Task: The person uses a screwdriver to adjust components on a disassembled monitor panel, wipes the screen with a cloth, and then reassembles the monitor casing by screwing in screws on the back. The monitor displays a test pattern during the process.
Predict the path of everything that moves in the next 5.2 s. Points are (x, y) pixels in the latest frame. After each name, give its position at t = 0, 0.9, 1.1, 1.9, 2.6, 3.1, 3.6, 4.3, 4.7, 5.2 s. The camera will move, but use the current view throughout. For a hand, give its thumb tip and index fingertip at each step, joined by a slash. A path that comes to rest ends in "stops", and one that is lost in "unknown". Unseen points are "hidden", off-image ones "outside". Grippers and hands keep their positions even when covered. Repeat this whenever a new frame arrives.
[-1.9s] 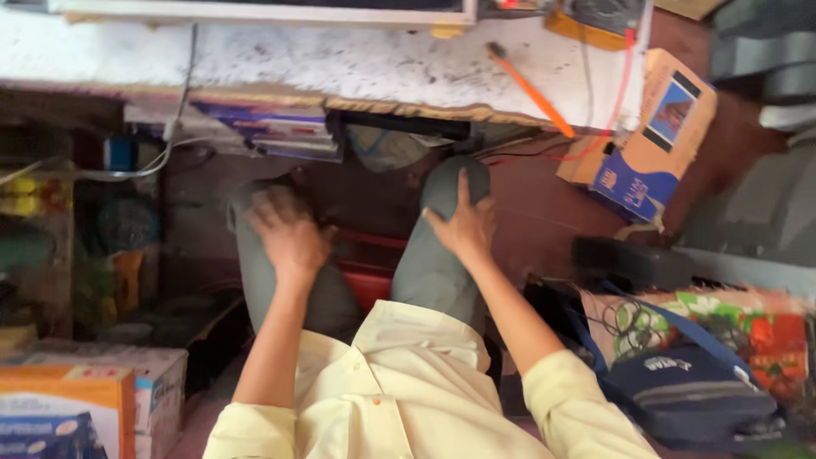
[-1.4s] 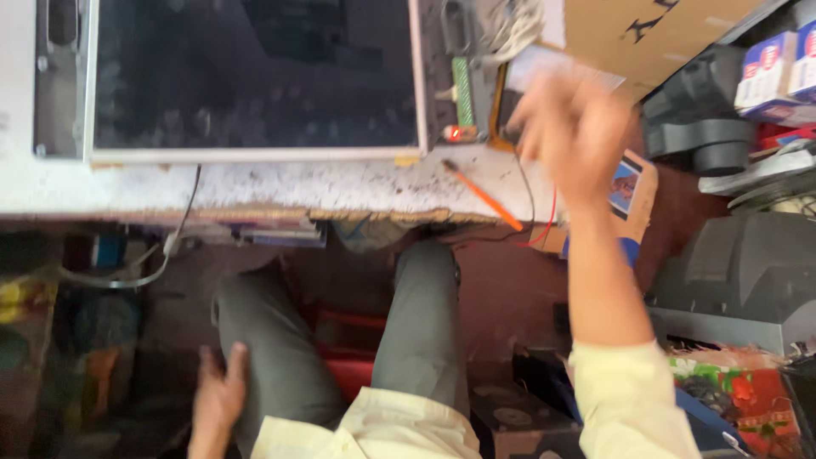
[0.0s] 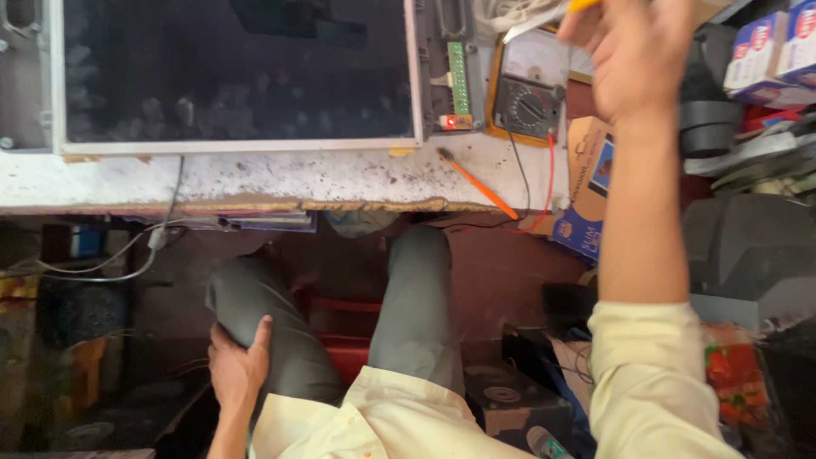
green-handled screwdriver: (574, 6) (556, 66) (560, 66) (555, 106) (554, 110) stops
right hand: outside (521, 76)/(544, 53) (523, 75)/(546, 55) (548, 98)/(556, 97) (548, 100)/(553, 101) (550, 100)/(556, 101) (551, 100)/(557, 100) (551, 99)/(557, 100) (549, 100)/(557, 99) (557, 101)/(562, 102)

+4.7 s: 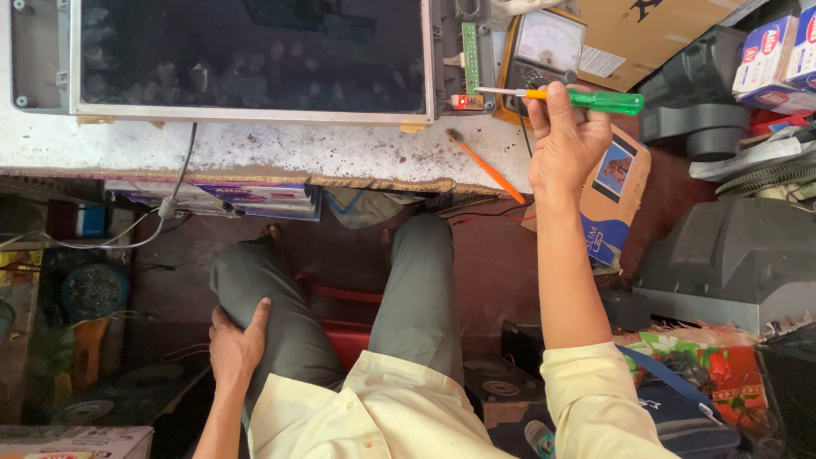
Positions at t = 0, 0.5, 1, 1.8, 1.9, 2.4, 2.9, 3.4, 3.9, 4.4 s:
green-handled screwdriver: (564, 97) (567, 100) (599, 123) (510, 211) (485, 209) (289, 286) (239, 280) (250, 191) (234, 137) (224, 141)
crumpled off-white cloth: (525, 5) (525, 5) (525, 5) (525, 5) (525, 5) (525, 5) outside outside (186, 28) outside
left hand: (267, 303)/(216, 308) (267, 304)/(218, 309) (268, 304)/(219, 309) (274, 316)/(225, 319) (275, 317)/(224, 320) (274, 284)/(294, 256) (243, 248)/(254, 215) (221, 152)/(234, 133) (225, 95)/(249, 122) (222, 106)/(238, 123)
right hand: (557, 87)/(564, 87) (564, 89)/(569, 90) (605, 109)/(604, 111) (495, 203)/(499, 200) (462, 214)/(469, 200) (297, 314)/(281, 285) outside outside (265, 74)/(200, 15) (111, 25)/outside

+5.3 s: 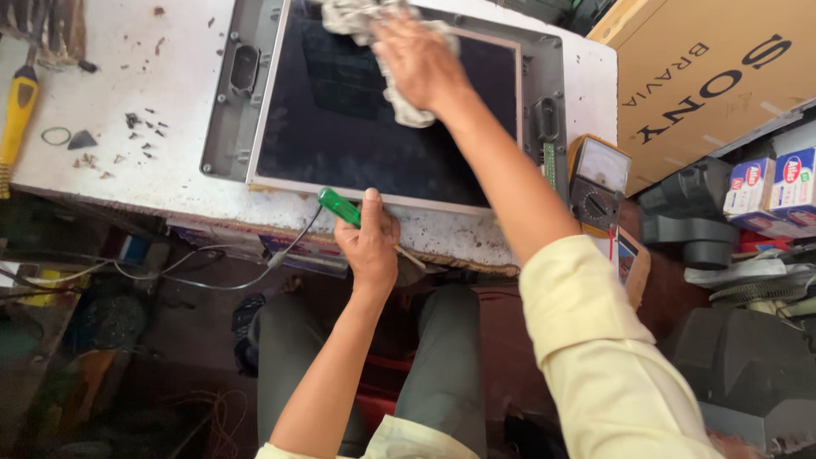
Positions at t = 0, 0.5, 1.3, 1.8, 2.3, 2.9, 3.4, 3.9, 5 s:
green-handled screwdriver: (366, 223) (365, 227) (362, 231) (362, 227) (363, 228) (369, 229) (366, 235) (367, 233) (561, 255)
crumpled off-white cloth: (389, 45) (438, 69) (475, 95) (363, 159) (520, 97) (287, 58) (496, 70) (619, 95) (584, 89)
left hand: (371, 194)/(372, 220) (371, 194)/(370, 215) (369, 198)/(370, 224) (364, 195)/(371, 216) (368, 193)/(367, 216) (375, 198)/(377, 221) (372, 199)/(371, 223) (372, 204)/(370, 230) (415, 279)/(410, 249)
right hand: (381, 48)/(376, 24) (417, 76)/(419, 65) (440, 80)/(444, 52) (376, 189)/(362, 174) (521, 103)/(529, 116) (290, 107)/(284, 70) (509, 94)/(514, 97) (614, 79)/(624, 92) (542, 253)/(535, 268)

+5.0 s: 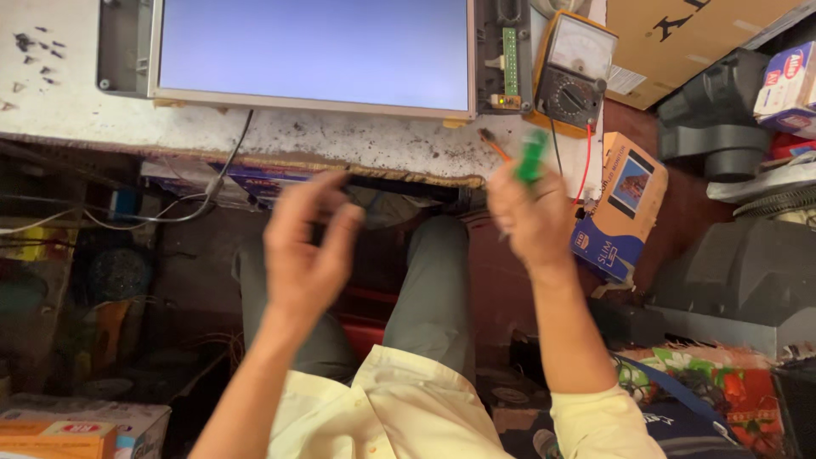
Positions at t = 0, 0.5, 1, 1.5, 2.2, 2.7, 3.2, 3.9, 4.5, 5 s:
green-handled screwdriver: (527, 172) (529, 42) outside outside outside outside outside outside outside outside
LCD monitor panel in gray casing: (312, 38) outside outside outside outside outside outside outside outside outside
left hand: (355, 208)/(342, 173) (215, 33)/(189, 9) outside outside outside outside outside outside outside outside
right hand: (504, 170)/(498, 189) (506, 34)/(522, 43) outside/(527, 4) outside outside outside outside outside outside outside

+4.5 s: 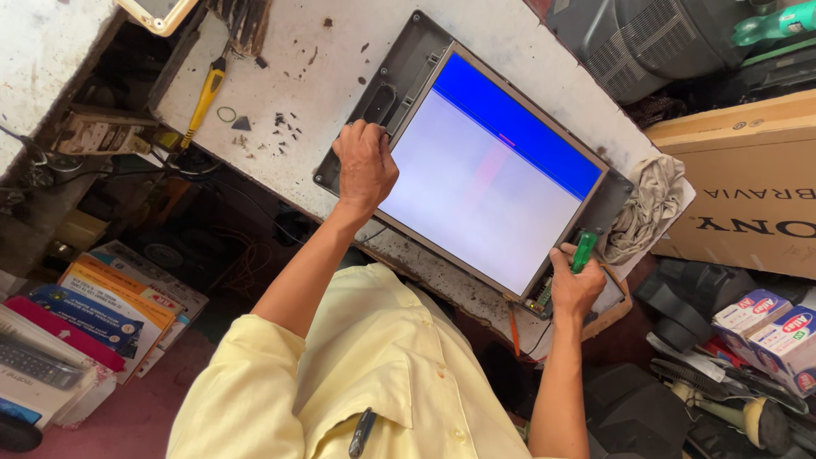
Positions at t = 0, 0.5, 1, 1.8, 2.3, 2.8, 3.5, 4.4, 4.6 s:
green-handled screwdriver: (580, 259) (599, 254) (583, 277) (592, 321) (573, 313) (603, 308) (557, 240) (516, 228) (522, 228)
LCD monitor panel in gray casing: (486, 173) (475, 174) (483, 172) (468, 175) (465, 175) (477, 160) stops
left hand: (385, 137)/(385, 136) (357, 136)/(347, 120) (344, 182)/(337, 178) (380, 178)/(368, 166) (370, 176)/(358, 165) (303, 175)/(313, 219) (298, 183)/(298, 189) (247, 139)/(242, 134) (255, 140)/(252, 137)
right hand: (554, 249)/(564, 246) (579, 238)/(582, 238) (559, 259)/(566, 273) (576, 308)/(574, 312) (560, 297)/(556, 299) (592, 280)/(591, 288) (534, 233)/(527, 229) (497, 227)/(506, 221) (502, 225)/(514, 220)

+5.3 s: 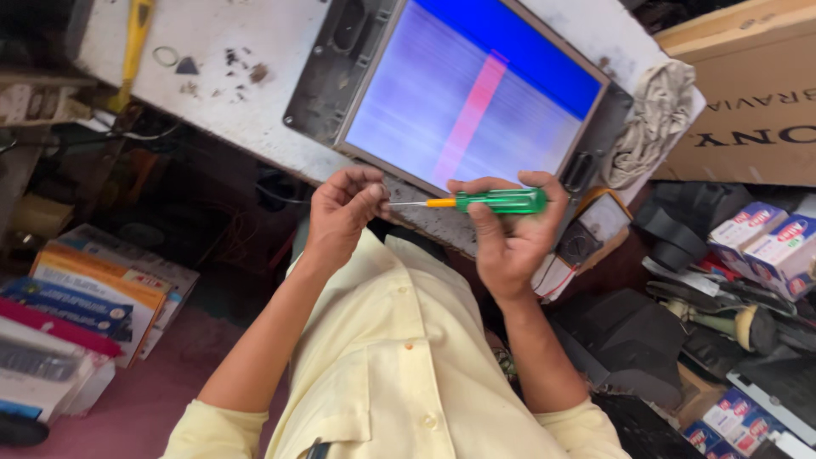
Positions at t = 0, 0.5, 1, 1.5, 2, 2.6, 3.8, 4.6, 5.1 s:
green-handled screwdriver: (472, 201) (468, 195) (444, 192) (429, 190) (410, 154) (367, 123) (357, 120) (384, 111) (400, 106)
small screw: (385, 204) (383, 185) (371, 177) (364, 178) (334, 148) (305, 126) hidden hidden hidden
left hand: (374, 188)/(377, 180) (371, 179)/(377, 177) (360, 175)/(365, 173) (350, 173)/(358, 177) (342, 169)/(352, 164) (336, 152)/(313, 129) (331, 146)/(312, 126) (343, 143)/(323, 134) (341, 139)/(326, 114)
right hand: (476, 204)/(519, 175) (472, 198)/(516, 188) (448, 195)/(496, 178) (431, 191)/(476, 176) (411, 163)/(451, 142) (361, 131)/(389, 108) (353, 112)/(364, 79) (383, 133)/(398, 85) (387, 113)/(398, 66)

